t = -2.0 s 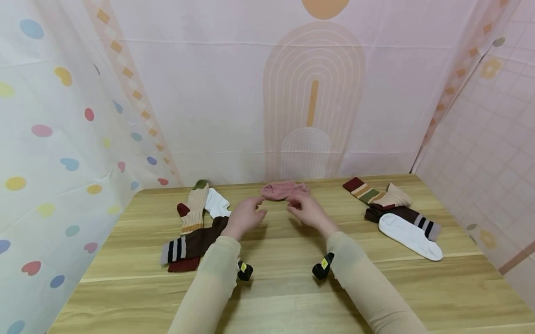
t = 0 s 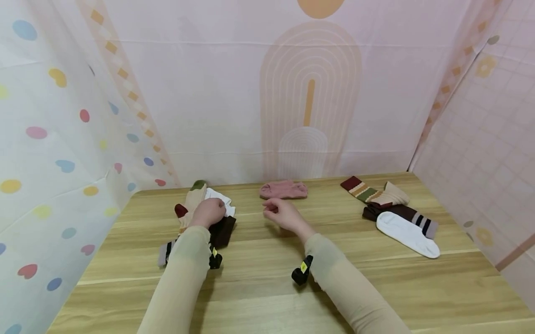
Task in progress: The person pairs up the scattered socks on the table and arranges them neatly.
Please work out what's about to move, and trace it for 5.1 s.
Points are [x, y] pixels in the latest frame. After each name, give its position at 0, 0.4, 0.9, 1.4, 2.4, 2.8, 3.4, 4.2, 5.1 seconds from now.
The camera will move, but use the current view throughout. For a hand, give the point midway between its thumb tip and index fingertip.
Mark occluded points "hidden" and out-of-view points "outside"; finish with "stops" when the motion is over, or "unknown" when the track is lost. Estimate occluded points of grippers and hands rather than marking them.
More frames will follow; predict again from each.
white ankle sock: [220, 199] [233, 200] [249, 204] [252, 211] [247, 208] [248, 209] [250, 210] [253, 208] [272, 192]
left hand: [209, 209] [225, 206] [238, 209] [236, 200] [214, 195] [216, 196] [223, 200] [225, 199] [241, 194]
right hand: [252, 208] [251, 207] [255, 206] [255, 207] [252, 208] [252, 211] [252, 215] [258, 213] [281, 189]

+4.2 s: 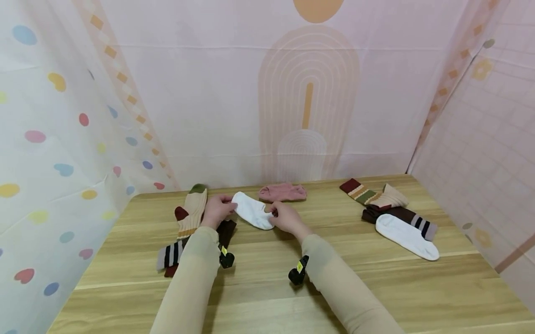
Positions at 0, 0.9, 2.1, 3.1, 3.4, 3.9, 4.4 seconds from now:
white ankle sock: [252, 211] [270, 194] [285, 210] stops
left hand: [224, 202] [240, 197] [253, 213] [256, 208] [261, 210] [271, 214] [280, 218]
right hand: [257, 215] [280, 192] [291, 201] [294, 198] [299, 201] [312, 204] [334, 210]

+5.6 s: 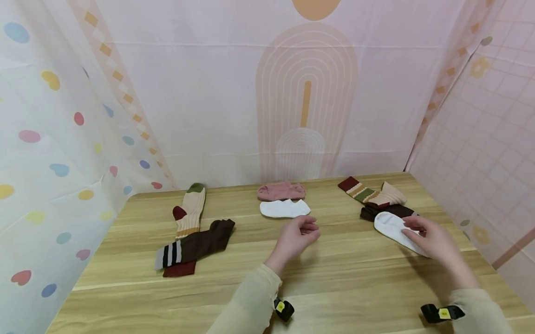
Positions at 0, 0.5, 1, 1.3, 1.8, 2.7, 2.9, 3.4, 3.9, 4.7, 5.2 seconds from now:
white ankle sock: [401, 232] [401, 232] [401, 232] [405, 234] [404, 234] [389, 239] [383, 240] [375, 243] [373, 246] [366, 239] [355, 232]
left hand: [305, 225] [315, 230] [322, 233] [326, 235] [333, 237] [334, 234] [335, 233] [338, 235] [335, 239] [324, 232] [314, 226]
right hand: [388, 225] [404, 228] [410, 231] [411, 237] [410, 240] [390, 242] [385, 243] [376, 243] [373, 243] [367, 234] [359, 227]

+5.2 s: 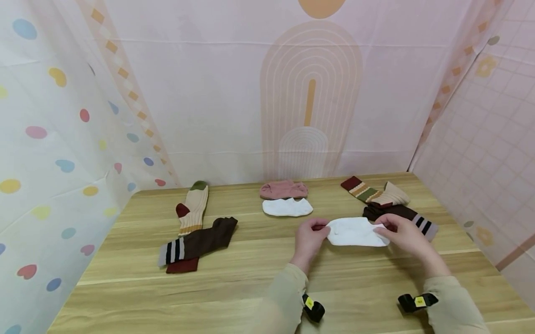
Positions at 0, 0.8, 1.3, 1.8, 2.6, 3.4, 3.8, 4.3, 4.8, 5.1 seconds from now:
white ankle sock: [358, 232] [330, 228] [316, 225] [305, 220] [293, 209] [287, 203] stops
left hand: [317, 225] [291, 219] [278, 216] [268, 212] [256, 204] [251, 196] [251, 198] [250, 197] [262, 198] [271, 211]
right hand: [361, 226] [335, 222] [321, 221] [312, 214] [299, 203] [293, 196] [293, 197] [292, 195] [288, 196] [282, 207]

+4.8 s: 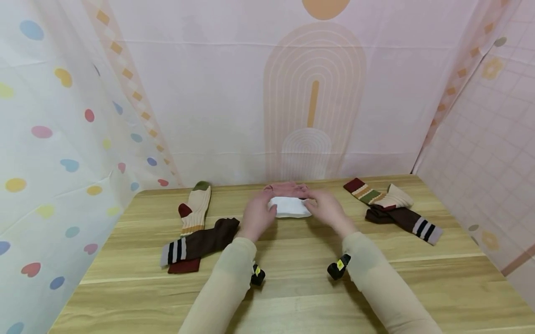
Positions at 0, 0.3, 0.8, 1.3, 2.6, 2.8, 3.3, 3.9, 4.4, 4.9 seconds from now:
left hand: [264, 199] [273, 212] [271, 223] [270, 221] [270, 213] [270, 213] [270, 212] [268, 209] [264, 209] [255, 210]
right hand: [290, 198] [284, 208] [284, 219] [283, 219] [282, 210] [282, 210] stops

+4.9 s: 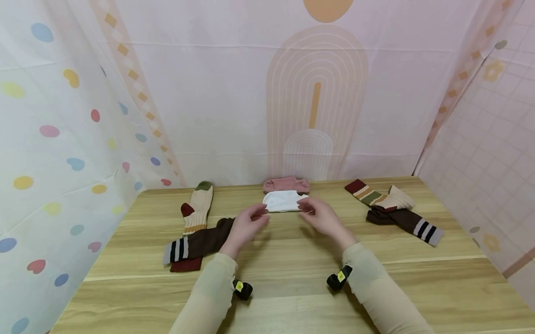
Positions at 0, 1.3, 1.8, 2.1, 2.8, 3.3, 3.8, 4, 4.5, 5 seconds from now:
left hand: [256, 210] [203, 209] [180, 211] [169, 216] [154, 229] [156, 238] [161, 244] [161, 246] [159, 242] [171, 223]
right hand: [286, 208] [260, 217] [253, 220] [248, 220] [237, 224] [233, 228] [229, 229] [228, 229] [232, 227] [244, 220]

